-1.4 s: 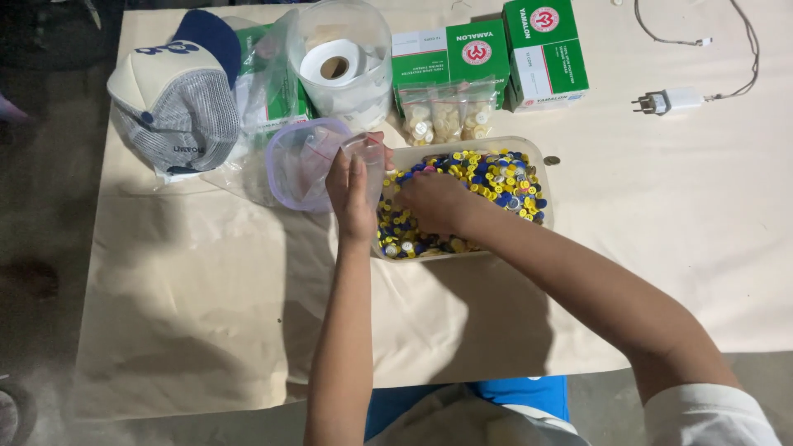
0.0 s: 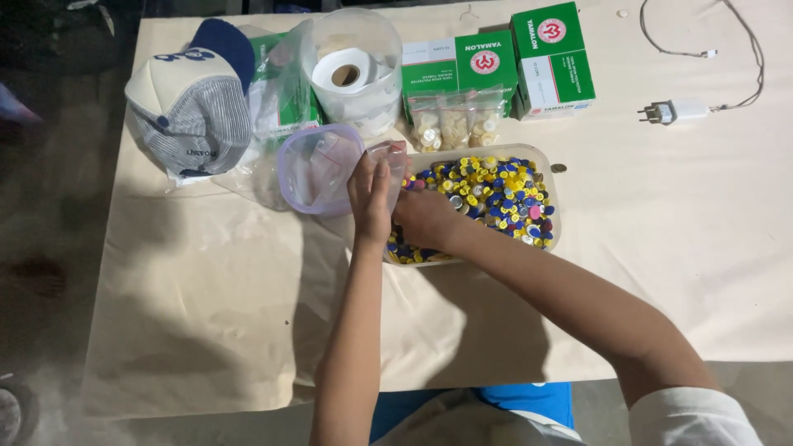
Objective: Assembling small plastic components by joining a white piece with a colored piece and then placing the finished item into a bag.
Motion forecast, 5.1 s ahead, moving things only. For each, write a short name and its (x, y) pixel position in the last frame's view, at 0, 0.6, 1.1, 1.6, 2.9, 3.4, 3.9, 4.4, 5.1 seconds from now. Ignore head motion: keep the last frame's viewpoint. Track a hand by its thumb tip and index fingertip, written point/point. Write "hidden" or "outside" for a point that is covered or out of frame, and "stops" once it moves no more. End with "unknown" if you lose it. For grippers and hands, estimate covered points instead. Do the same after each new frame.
right hand: (403, 221)/(402, 212) (502, 188)/(487, 193) (519, 196)/(503, 192) (386, 254)/(387, 210) (505, 188)/(493, 170) (552, 208)/(527, 210) (474, 233)/(443, 231) (481, 209)/(441, 200) (442, 212)/(425, 185)

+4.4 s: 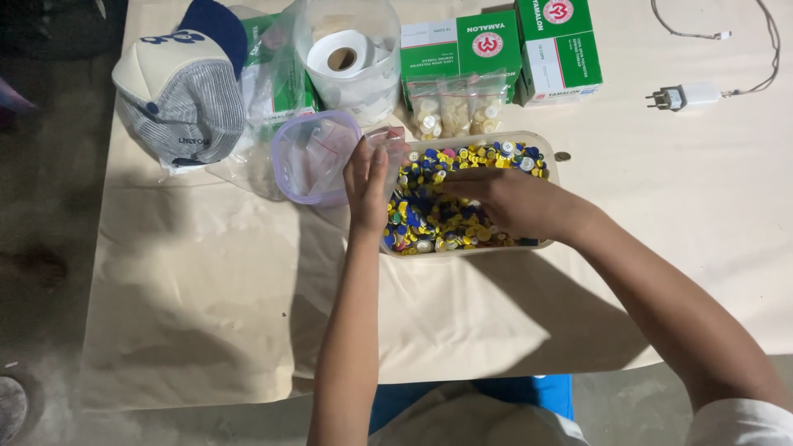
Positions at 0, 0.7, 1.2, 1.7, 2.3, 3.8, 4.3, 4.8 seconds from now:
small clear zip bag: (385, 155) (389, 157) (391, 155) (393, 155) (387, 154) (389, 154) (396, 154) (421, 156)
left hand: (381, 145)/(401, 140) (380, 148)/(400, 141) (387, 146)/(407, 138) (386, 146)/(408, 142) (382, 147)/(402, 140) (376, 148)/(394, 135) (395, 148)/(407, 134) (432, 158)/(431, 137)
right hand: (481, 200)/(440, 190) (441, 203)/(423, 175) (464, 175)/(441, 164) (459, 193)/(474, 175) (425, 192)/(407, 169) (479, 194)/(467, 169) (473, 178)/(457, 156) (454, 200)/(446, 183)

